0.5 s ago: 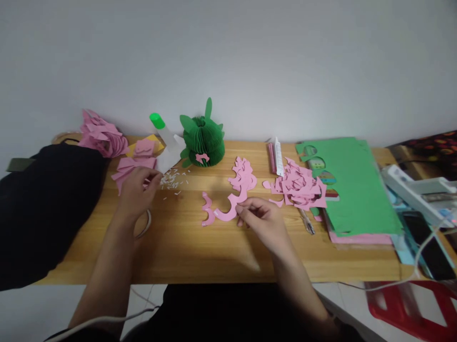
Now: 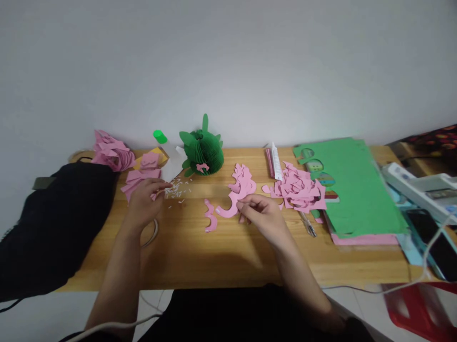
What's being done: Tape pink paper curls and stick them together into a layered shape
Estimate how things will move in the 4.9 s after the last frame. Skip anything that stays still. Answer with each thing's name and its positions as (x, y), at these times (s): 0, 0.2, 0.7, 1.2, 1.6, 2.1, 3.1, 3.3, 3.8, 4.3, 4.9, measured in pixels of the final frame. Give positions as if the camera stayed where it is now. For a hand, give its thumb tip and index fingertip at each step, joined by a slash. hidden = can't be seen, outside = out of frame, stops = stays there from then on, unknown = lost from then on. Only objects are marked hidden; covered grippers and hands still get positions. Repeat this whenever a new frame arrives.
single pink paper curl: (235, 199) (231, 196) (226, 194) (239, 192) (247, 191) (250, 198) (254, 198) (254, 197) (248, 194) (240, 196) (234, 216)
left hand: (164, 189)/(170, 188) (168, 189)/(171, 184) (191, 190)/(194, 190) (219, 198)/(222, 207) (220, 202)/(225, 203) (223, 206)/(228, 205) (224, 206)/(229, 207) (223, 206)/(227, 209) (168, 191)/(171, 190) (222, 201)/(219, 221) (221, 212)/(224, 216)
right hand: (232, 206)/(238, 209) (229, 202)/(234, 206) (224, 199)/(231, 203) (225, 204)/(227, 211) (230, 205)/(235, 220) (234, 210)/(237, 224) (239, 213)/(237, 222) (238, 212)/(237, 222) (235, 208)/(236, 217) (228, 210)/(231, 214) (232, 228)/(238, 236)

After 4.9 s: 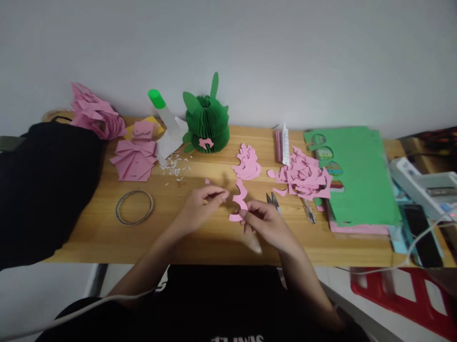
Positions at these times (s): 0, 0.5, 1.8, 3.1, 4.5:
single pink paper curl: (239, 199) (234, 202) (258, 188) (261, 198) (258, 201)
layered stack of pink paper curls: (208, 182) (211, 197) (237, 197) (242, 196) (238, 196)
left hand: (225, 194)/(227, 198) (207, 213)/(209, 211) (231, 217)/(230, 212) (243, 228)/(244, 223) (242, 231)/(243, 228)
right hand: (237, 212)/(241, 220) (230, 214)/(233, 217) (257, 202)/(257, 209) (248, 224)/(257, 221) (247, 226)/(252, 221)

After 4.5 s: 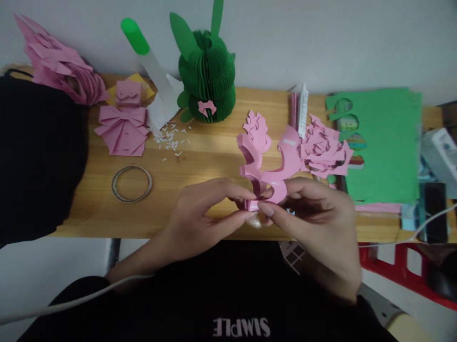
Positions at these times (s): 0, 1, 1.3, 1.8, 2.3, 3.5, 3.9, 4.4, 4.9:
single pink paper curl: (276, 178) (270, 181) (270, 179) (274, 184) (277, 189) (264, 191) stops
layered stack of pink paper curls: (252, 171) (251, 172) (251, 173) (259, 179) (260, 187) (253, 193) stops
left hand: (254, 211)/(255, 209) (251, 212)/(254, 211) (250, 213)/(253, 210) (252, 225)/(252, 215) (265, 261)/(266, 225) (255, 202)/(264, 189) (255, 205)/(261, 193) (253, 199)/(262, 191) (253, 200)/(262, 192)
right hand: (260, 206)/(267, 201) (256, 207)/(263, 207) (255, 207)/(262, 203) (272, 196)/(277, 199) (271, 201)/(284, 201) (263, 200)/(271, 206) (262, 203)/(269, 208) (261, 200)/(267, 206) (262, 199)/(266, 206)

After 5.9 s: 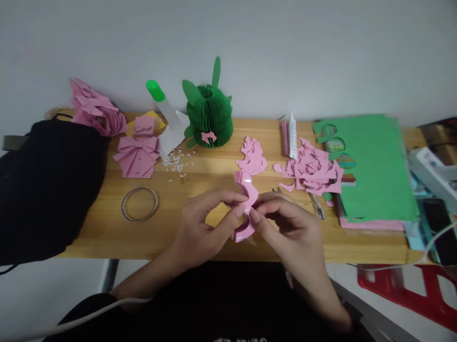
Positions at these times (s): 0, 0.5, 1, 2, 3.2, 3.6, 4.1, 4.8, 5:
single pink paper curl: (249, 203) (253, 201) (259, 214) (256, 219) (257, 217) (256, 214) (260, 216) (267, 227) (266, 235)
layered stack of pink paper curls: (244, 203) (248, 203) (254, 214) (253, 219) (254, 217) (253, 216) (256, 217) (261, 227) (261, 235)
left hand: (241, 210)/(248, 205) (243, 205)/(250, 204) (251, 213)/(260, 216) (247, 216)/(262, 188) (249, 217)/(261, 189) (247, 215)/(259, 186) (247, 218)/(255, 180) (248, 209)/(255, 187) (261, 219)/(258, 196)
right hand: (252, 213)/(254, 221) (255, 216)/(253, 209) (266, 199)/(260, 183) (262, 209)/(262, 190) (265, 199)/(260, 192) (267, 209)/(262, 205) (261, 209)/(259, 195) (265, 201)/(264, 203) (262, 209)/(265, 212)

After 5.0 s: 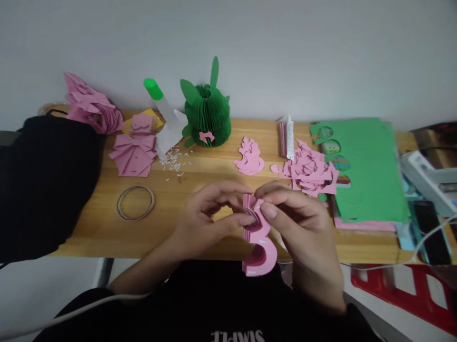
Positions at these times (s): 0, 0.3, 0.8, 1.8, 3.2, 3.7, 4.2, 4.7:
single pink paper curl: (261, 235) (261, 239) (264, 237) (261, 237) (245, 209) (242, 215) (240, 230) (238, 268)
layered stack of pink paper curls: (256, 235) (256, 239) (259, 237) (256, 237) (243, 209) (239, 216) (237, 230) (236, 268)
left hand: (257, 219)/(254, 196) (261, 224)/(258, 206) (264, 224)/(259, 206) (260, 225)/(258, 207) (240, 186)/(241, 181) (238, 191)/(244, 188) (228, 198)/(232, 188) (239, 266)/(231, 268)
right hand: (258, 209)/(260, 212) (257, 212)/(257, 213) (252, 210)/(256, 214) (251, 209)/(253, 215) (241, 204)/(237, 215) (237, 202)/(234, 218) (236, 244)/(235, 243) (232, 312)/(234, 281)

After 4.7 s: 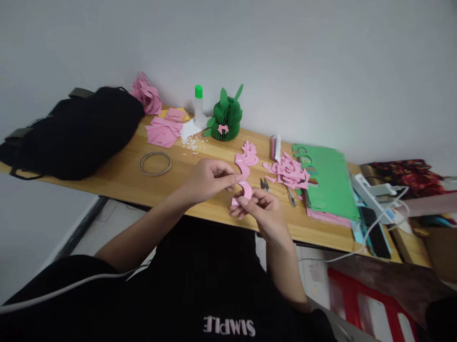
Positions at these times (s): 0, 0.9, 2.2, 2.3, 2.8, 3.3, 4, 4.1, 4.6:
single pink paper curl: (243, 181) (254, 169) (261, 145) (261, 144) (263, 143) (262, 143) (258, 144) (254, 148) (250, 149)
layered stack of pink paper curls: (242, 181) (253, 168) (259, 145) (259, 145) (259, 143) (258, 142) (256, 144) (253, 148) (249, 149)
left hand: (244, 179)/(237, 185) (245, 187)/(245, 185) (255, 154)/(257, 157) (254, 155)/(256, 157) (250, 145)/(252, 151) (258, 155)/(248, 154) (253, 150)/(244, 157) (250, 158)/(242, 160) (250, 158)/(239, 141)
right hand: (238, 198)/(237, 199) (249, 182)/(247, 197) (259, 147)/(253, 153) (261, 146)/(255, 151) (266, 146)/(262, 149) (265, 146)/(260, 150) (261, 149)/(255, 155) (259, 151)/(253, 156) (254, 151)/(252, 150)

